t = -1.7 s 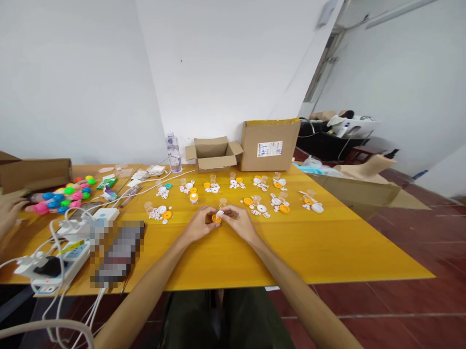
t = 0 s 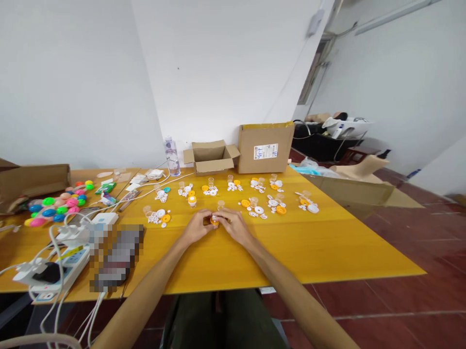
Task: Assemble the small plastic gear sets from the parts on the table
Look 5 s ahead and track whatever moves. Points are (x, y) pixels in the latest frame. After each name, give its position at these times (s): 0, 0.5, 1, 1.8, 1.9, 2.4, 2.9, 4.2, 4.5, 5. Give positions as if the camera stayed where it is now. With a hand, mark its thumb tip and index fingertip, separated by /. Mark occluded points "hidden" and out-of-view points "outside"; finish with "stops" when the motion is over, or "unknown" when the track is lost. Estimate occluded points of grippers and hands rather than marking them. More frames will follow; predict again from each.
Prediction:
orange round gear housing: (215, 223) (214, 222) (214, 222) (215, 221) (215, 221) (214, 219) (214, 213) stops
left hand: (216, 226)/(217, 224) (217, 226)/(217, 224) (217, 226)/(217, 224) (216, 225)/(218, 221) (216, 225)/(218, 221) (216, 223)/(217, 217) (217, 217)/(216, 209) stops
right hand: (214, 216)/(208, 220) (214, 215)/(209, 220) (214, 215)/(209, 220) (214, 216)/(212, 220) (214, 216)/(212, 220) (220, 211)/(215, 211) (218, 213)/(214, 212) (220, 211)/(218, 217) stops

